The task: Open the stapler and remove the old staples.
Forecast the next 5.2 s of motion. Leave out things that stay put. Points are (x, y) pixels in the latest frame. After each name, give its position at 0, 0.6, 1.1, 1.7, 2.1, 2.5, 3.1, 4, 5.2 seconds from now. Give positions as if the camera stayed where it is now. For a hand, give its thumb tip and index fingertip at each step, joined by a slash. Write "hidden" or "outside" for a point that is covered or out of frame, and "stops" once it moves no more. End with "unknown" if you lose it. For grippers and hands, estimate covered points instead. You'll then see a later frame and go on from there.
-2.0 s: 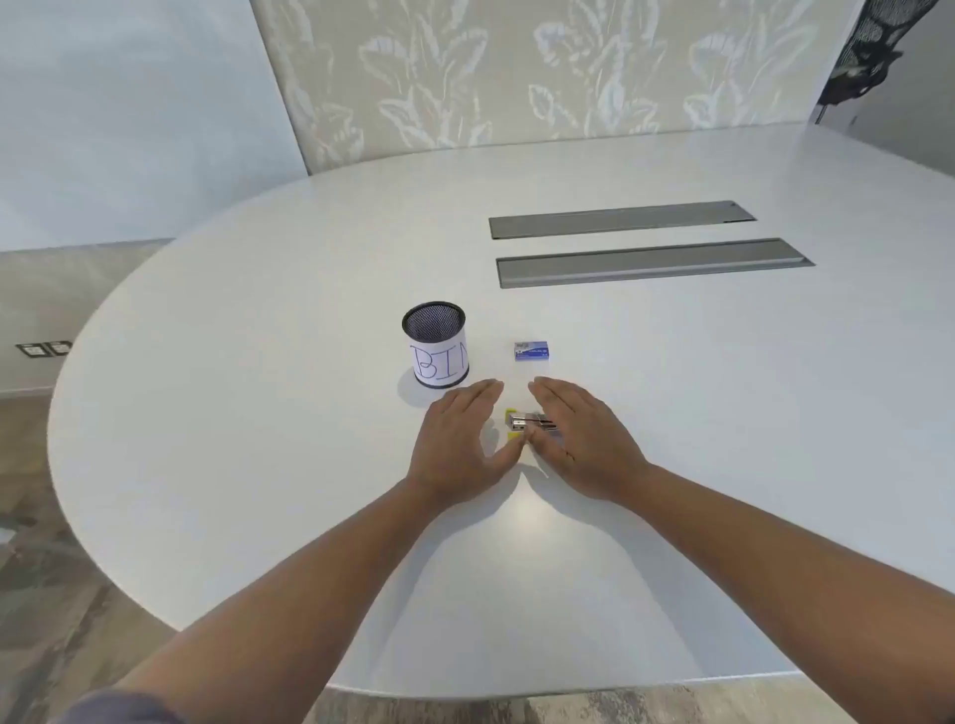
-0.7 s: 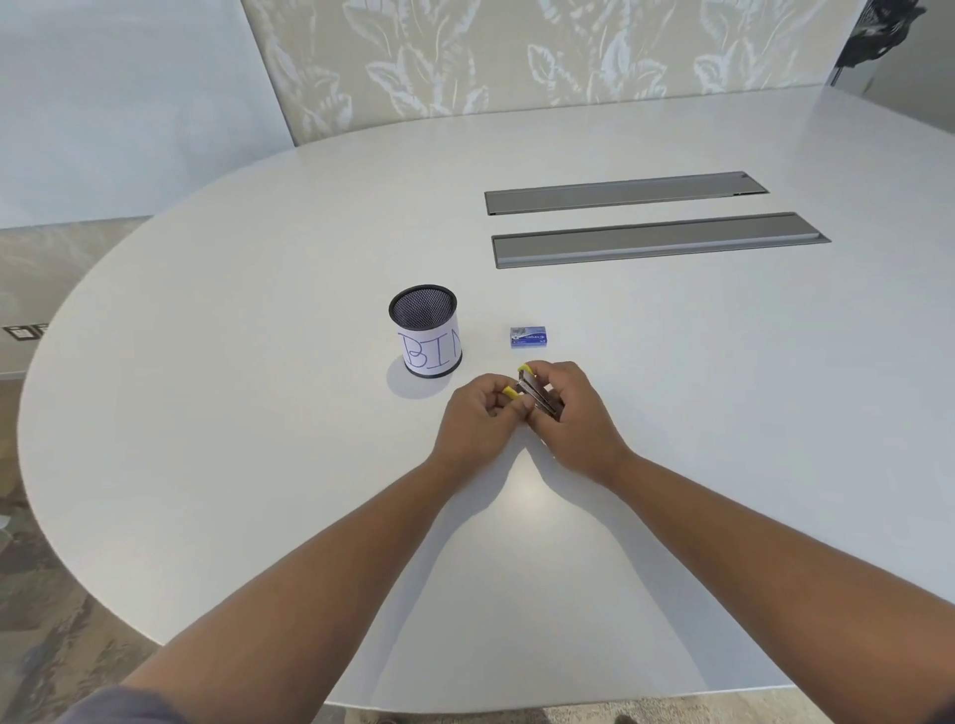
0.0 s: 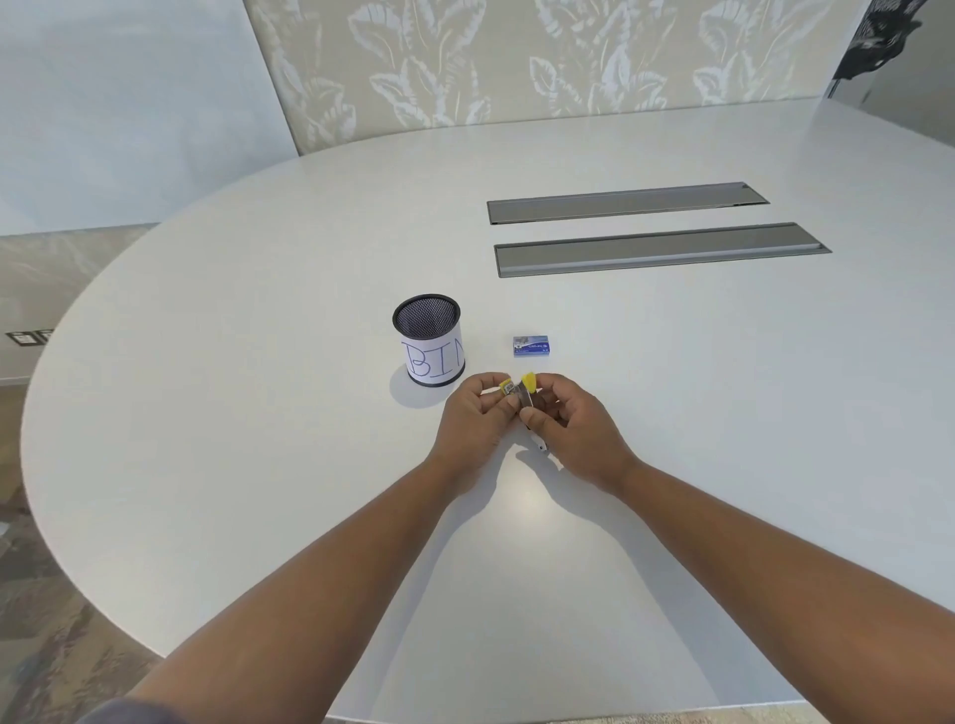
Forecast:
small metal stapler with yellow tips: (525, 399) (537, 397) (533, 401) (530, 408) (546, 394) (559, 408) stops
left hand: (517, 398)/(513, 384) (529, 397)/(534, 380) (516, 404)/(527, 394) (518, 406)/(534, 398) (514, 387)/(533, 387) (564, 421)/(556, 409) (572, 441)/(554, 424) stops
right hand: (527, 412)/(523, 386) (524, 405)/(529, 369) (516, 404)/(524, 383) (517, 410)/(518, 404) (524, 388)/(534, 396) (558, 358)/(539, 406) (550, 366)/(546, 411) stops

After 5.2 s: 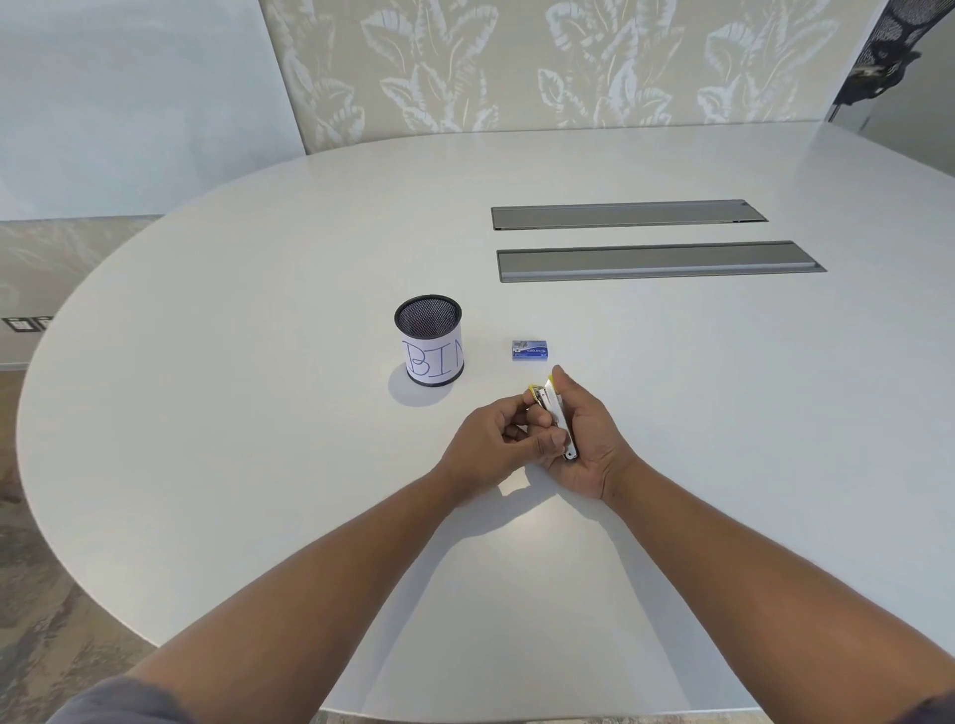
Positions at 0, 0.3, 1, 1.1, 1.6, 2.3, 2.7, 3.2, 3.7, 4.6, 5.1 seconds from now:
small metal stapler with yellow tips: (555, 415) (558, 412) (528, 414) (531, 414) (528, 411) (531, 404) (530, 411) (528, 418) (525, 421) (533, 415) (542, 416)
left hand: (564, 438)/(548, 429) (559, 435)/(544, 428) (508, 405)/(523, 390) (511, 406)/(525, 392) (505, 398)/(508, 394) (524, 401)/(527, 392) (529, 389)/(537, 381) (537, 390)/(544, 398) (534, 408)/(541, 409) (531, 386)/(535, 398) (523, 384)/(533, 396)
right hand: (550, 370)/(539, 411) (556, 366)/(521, 398) (510, 417)/(518, 410) (514, 416)/(521, 411) (515, 428)/(518, 395) (532, 390)/(515, 396) (536, 391)/(544, 361) (544, 393)/(535, 382) (537, 393)/(533, 406) (541, 390)/(535, 404) (547, 396)/(543, 403)

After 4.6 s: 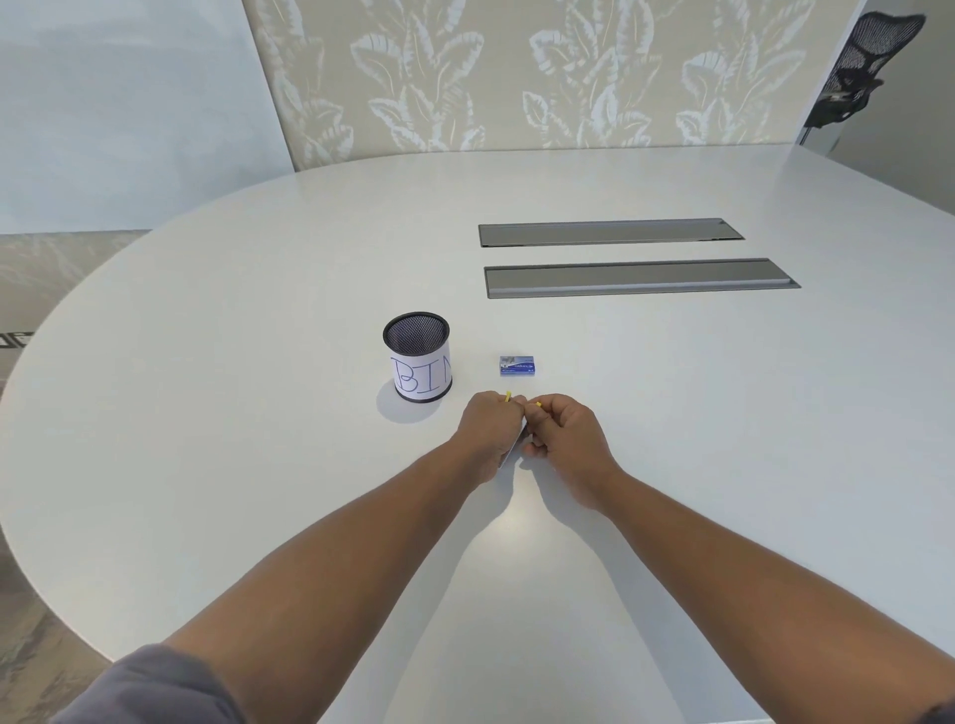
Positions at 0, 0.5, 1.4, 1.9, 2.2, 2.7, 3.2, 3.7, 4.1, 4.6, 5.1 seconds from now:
small metal stapler with yellow tips: (521, 431) (529, 433) (514, 458) (512, 455) (512, 454) (515, 478) (517, 478) (518, 481) stops
left hand: (518, 402)/(522, 415) (510, 401)/(521, 413) (491, 400)/(500, 402) (500, 401)/(507, 413) (499, 407)/(508, 422) (497, 419)/(515, 405) (495, 418)/(513, 407) (498, 420)/(514, 412) (500, 419)/(514, 412) (494, 422)/(505, 403) (483, 426)/(500, 422)
right hand: (528, 407)/(522, 421) (534, 413)/(530, 419) (526, 486)/(523, 467) (516, 492)/(510, 445) (517, 489)/(512, 456) (523, 458)/(508, 414) (525, 452)/(510, 425) (521, 460)/(516, 447) (526, 463)/(521, 449) (516, 470)/(517, 462) (514, 464)/(517, 457)

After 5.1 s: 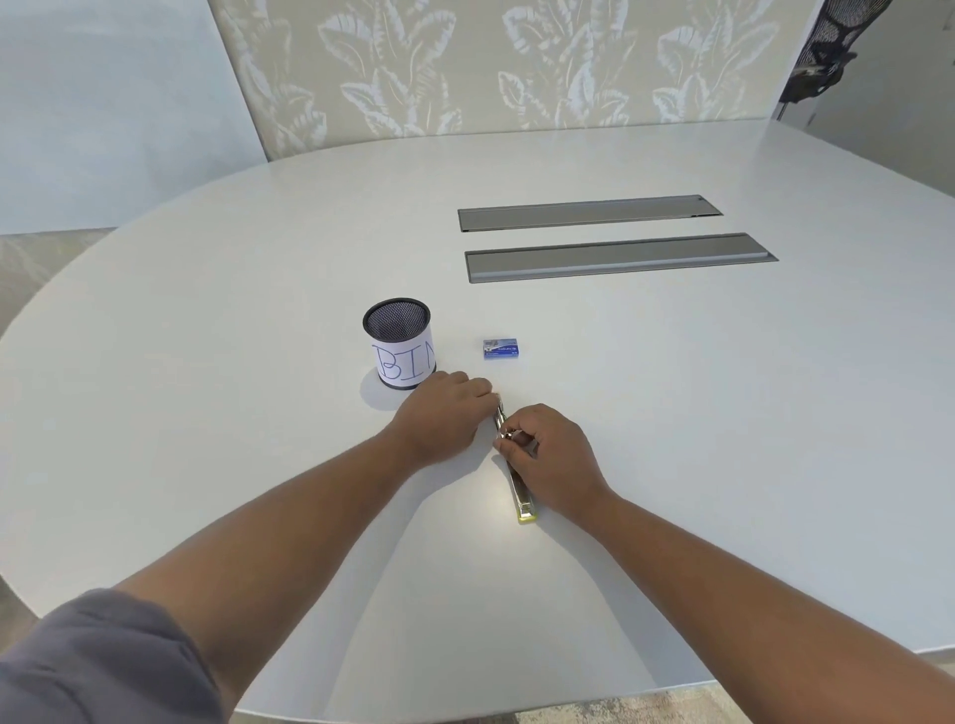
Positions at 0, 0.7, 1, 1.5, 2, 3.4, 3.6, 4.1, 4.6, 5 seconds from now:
left hand: (469, 408)/(486, 404) (471, 419)/(487, 398) (480, 413)/(495, 395) (477, 437)/(496, 424) (502, 423)/(499, 421) (495, 416)/(487, 417) (487, 399)/(483, 392) (478, 395)/(482, 388) stops
right hand: (502, 444)/(504, 437) (502, 442)/(503, 438) (503, 443)/(505, 439) (505, 442)/(504, 438) (505, 445)/(504, 432) (501, 442)/(511, 436) (502, 441)/(508, 432) (504, 426)/(498, 428) (498, 427)/(496, 400) (502, 411)/(504, 381)

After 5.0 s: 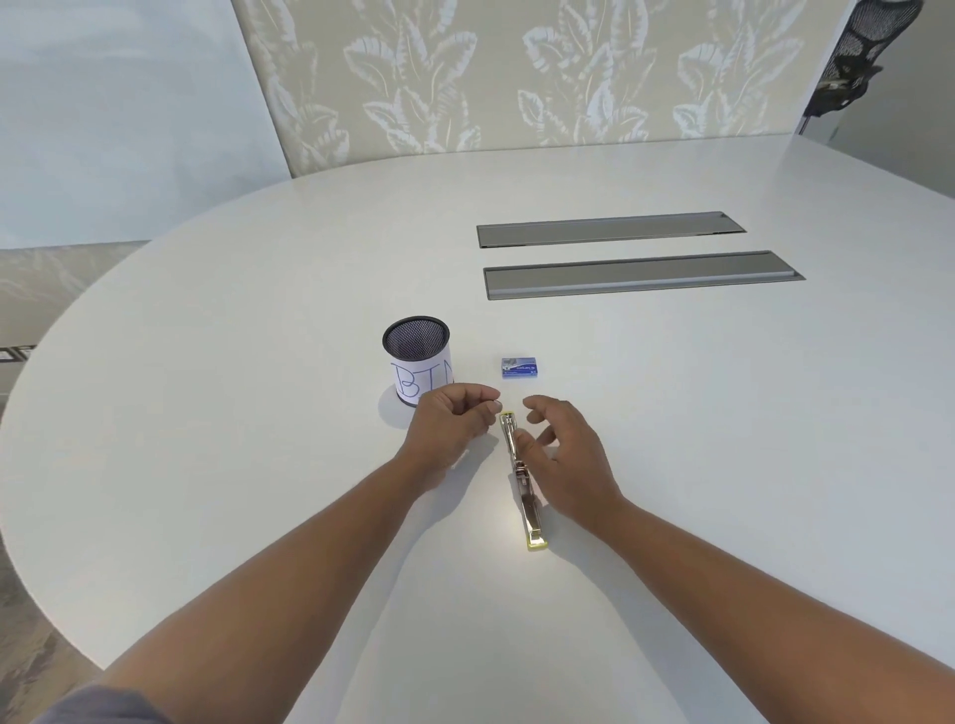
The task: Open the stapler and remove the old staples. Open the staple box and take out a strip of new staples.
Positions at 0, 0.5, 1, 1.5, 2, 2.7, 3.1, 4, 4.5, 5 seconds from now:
small piece of old staples: hidden (495, 396) (436, 329) hidden hidden hidden hidden hidden hidden hidden
left hand: (496, 408)/(497, 400) (488, 391)/(494, 400) (479, 409)/(484, 424) (470, 408)/(476, 421) (480, 404)/(493, 405) (496, 381)/(502, 358) (526, 376)/(517, 351) (521, 375)/(520, 361) stops
right hand: (519, 432)/(521, 401) (500, 403)/(494, 402) (444, 331)/(440, 336) (447, 317)/(436, 319) (537, 408)/(524, 401) (547, 380)/(539, 368) (542, 376)/(538, 355) (541, 376)/(539, 367) (549, 364)/(540, 358) (552, 365)/(541, 361)

